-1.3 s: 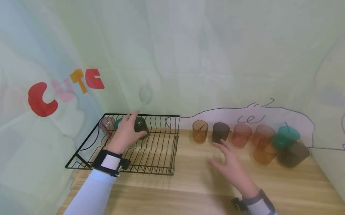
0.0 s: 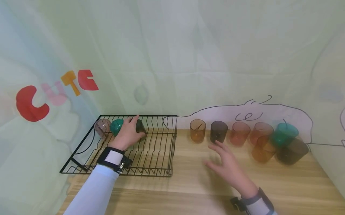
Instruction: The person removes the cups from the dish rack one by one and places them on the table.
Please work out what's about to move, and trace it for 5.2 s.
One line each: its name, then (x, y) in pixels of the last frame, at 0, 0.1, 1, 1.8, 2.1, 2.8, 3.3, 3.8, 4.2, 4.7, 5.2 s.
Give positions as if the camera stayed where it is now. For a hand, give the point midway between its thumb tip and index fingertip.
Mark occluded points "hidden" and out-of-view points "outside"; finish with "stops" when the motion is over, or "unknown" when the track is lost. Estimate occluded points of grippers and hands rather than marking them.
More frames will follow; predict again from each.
dark gray translucent cup: (138, 129) (138, 129) (139, 135) (150, 127) (160, 129) (186, 134) (193, 139) (194, 140) (197, 141) (200, 143) (203, 145)
left hand: (136, 124) (136, 123) (134, 132) (141, 130) (151, 133) (175, 139) (182, 140) (184, 143) (190, 146) (193, 147) (196, 149)
right hand: (199, 152) (199, 152) (205, 145) unknown

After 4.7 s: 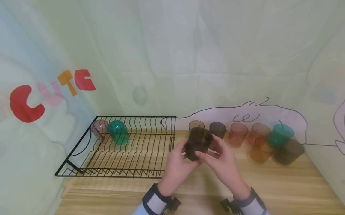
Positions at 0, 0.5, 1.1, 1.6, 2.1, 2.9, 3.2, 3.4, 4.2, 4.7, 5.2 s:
dark gray translucent cup: (198, 144) (201, 147) (216, 143) (231, 146) (236, 147) stops
left hand: (192, 148) (194, 151) (189, 148) (180, 144) (179, 145) (166, 140) (147, 131) (137, 128) (119, 127) stops
right hand: (195, 142) (198, 144) (211, 141) (225, 145) (229, 146) (235, 147) (232, 142) (214, 143) (196, 153) stops

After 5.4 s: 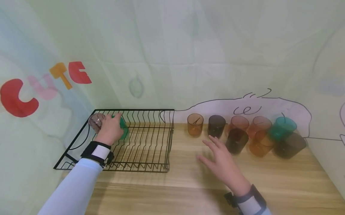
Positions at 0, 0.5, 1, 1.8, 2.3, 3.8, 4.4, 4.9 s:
teal translucent cup: (120, 127) (122, 129) (136, 118) (167, 126) (182, 134) (196, 139) (196, 143) (213, 140)
left hand: (116, 121) (118, 122) (130, 114) (155, 125) (169, 134) (188, 144) (190, 147) (187, 146)
right hand: (193, 147) (197, 143) (200, 139) (200, 140) (195, 142) (195, 137) (194, 140) (207, 138)

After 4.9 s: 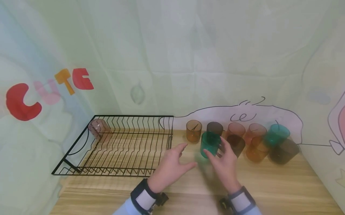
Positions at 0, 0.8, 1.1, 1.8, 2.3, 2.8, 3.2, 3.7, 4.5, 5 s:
pink translucent cup: (99, 129) (99, 129) (99, 129) (99, 129) hidden hidden hidden (100, 128) (102, 131) (109, 130)
left hand: (186, 151) (183, 152) (177, 148) (132, 126) (114, 114) (111, 120) (108, 124) (107, 127) (102, 131) (108, 130)
right hand: (205, 143) (210, 144) (212, 144) (202, 142) (190, 150) (184, 155) (183, 157) (185, 157) (188, 150) (190, 147)

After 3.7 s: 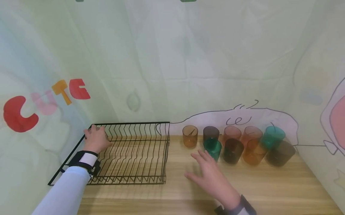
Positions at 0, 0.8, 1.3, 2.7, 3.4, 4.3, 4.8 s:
pink translucent cup: (97, 136) (98, 138) (105, 138) (152, 139) (178, 141) (184, 148) (185, 149)
left hand: (104, 135) (99, 139) (105, 138) (146, 139) (167, 144) (178, 149) (181, 153)
right hand: (182, 162) (185, 155) (186, 152) (192, 150) (189, 147) (189, 146) (186, 147)

